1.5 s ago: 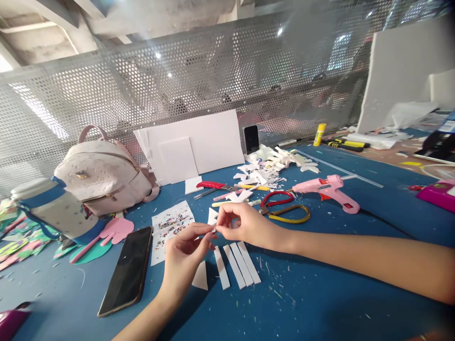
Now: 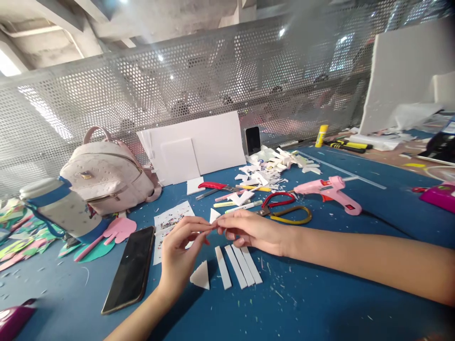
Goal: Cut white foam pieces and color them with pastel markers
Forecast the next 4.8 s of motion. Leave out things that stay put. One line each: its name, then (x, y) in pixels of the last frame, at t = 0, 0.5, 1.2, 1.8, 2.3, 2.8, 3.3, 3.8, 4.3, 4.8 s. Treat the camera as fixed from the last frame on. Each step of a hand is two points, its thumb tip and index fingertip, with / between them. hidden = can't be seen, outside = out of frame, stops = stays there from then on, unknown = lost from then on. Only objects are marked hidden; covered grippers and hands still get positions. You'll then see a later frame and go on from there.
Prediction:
left hand: (207, 231)/(214, 231) (215, 231)/(211, 238) (211, 224)/(214, 224) (214, 229)/(205, 242) (206, 227)/(197, 256) (216, 232)/(221, 243) (228, 247)/(228, 251) (221, 248)/(215, 259) (230, 265)/(216, 271) (221, 252)/(218, 251)
right hand: (216, 224)/(217, 231) (221, 212)/(219, 218) (221, 211)/(220, 215) (222, 211)/(219, 217) (222, 212)/(220, 218) (222, 213)/(219, 218) (223, 213)/(219, 221) (213, 250)/(233, 250) (215, 273)/(243, 274) (243, 179)/(257, 186)

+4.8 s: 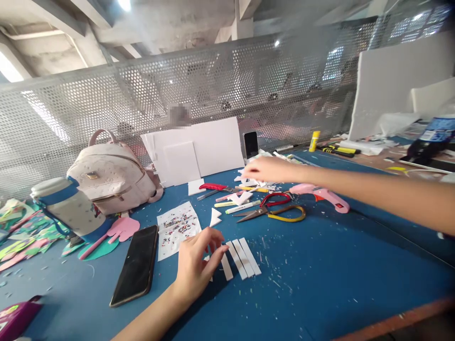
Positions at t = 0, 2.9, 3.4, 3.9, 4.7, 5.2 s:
right hand: (243, 179)/(256, 186) (254, 269)/(235, 236) (253, 271)/(233, 234) (253, 276)/(229, 235) (254, 258)/(237, 229) (256, 240)/(242, 230)

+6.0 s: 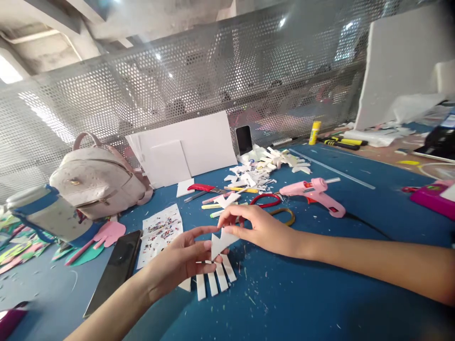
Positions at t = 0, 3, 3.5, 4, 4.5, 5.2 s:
notched white foam triangle: (221, 242) (238, 247) (232, 243) stops
right hand: (225, 228)/(220, 230) (240, 260)/(232, 237) (233, 283)/(235, 278) (231, 280)/(235, 279) (224, 263)/(227, 268) (206, 248)/(210, 247)

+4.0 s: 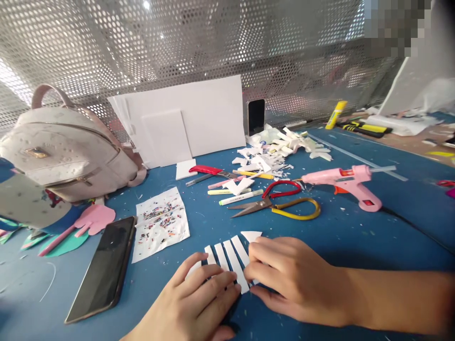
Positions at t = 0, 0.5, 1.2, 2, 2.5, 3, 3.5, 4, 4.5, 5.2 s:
left hand: (237, 335)/(239, 289) (235, 336)/(239, 289) (236, 339)/(245, 291) outside/(244, 291) outside/(246, 291) outside/(240, 288) stops
right hand: (254, 282)/(259, 282) (249, 265)/(251, 270) (219, 242)/(223, 240) (219, 240)/(223, 240) (230, 252)/(235, 256) (240, 251)/(243, 253) (245, 261)/(240, 258) (238, 253)/(242, 257) (236, 249)/(240, 254) (232, 253)/(240, 262)

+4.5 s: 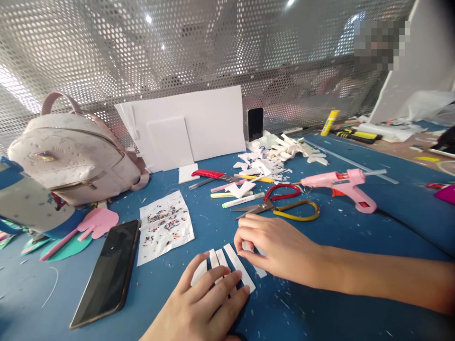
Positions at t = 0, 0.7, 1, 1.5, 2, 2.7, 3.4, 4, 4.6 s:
right hand: (241, 250)/(245, 254) (238, 253)/(245, 262) (237, 260)/(246, 267) (228, 259)/(236, 262) (237, 255)/(239, 264) (239, 246)/(242, 254) (237, 242)/(242, 252) (240, 247)/(242, 255) (250, 246)/(258, 251)

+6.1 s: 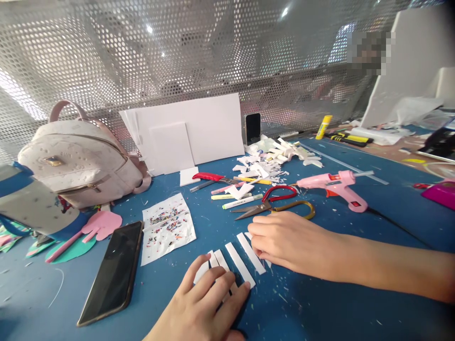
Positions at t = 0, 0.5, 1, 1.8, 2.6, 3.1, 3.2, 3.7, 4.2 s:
left hand: (247, 336)/(249, 285) (250, 337)/(250, 286) (247, 340)/(248, 286) (250, 337)/(249, 285) (251, 339)/(250, 287) (246, 338)/(250, 287) (246, 337)/(250, 287) (247, 337)/(251, 289) (225, 303)/(209, 239)
right hand: (264, 251)/(270, 257) (261, 250)/(267, 259) (234, 246)/(238, 250) (265, 258)/(274, 265) (267, 249)/(269, 258) (254, 161)/(254, 157) (253, 161)/(253, 157) (248, 157)/(247, 152) (267, 284)/(233, 229)

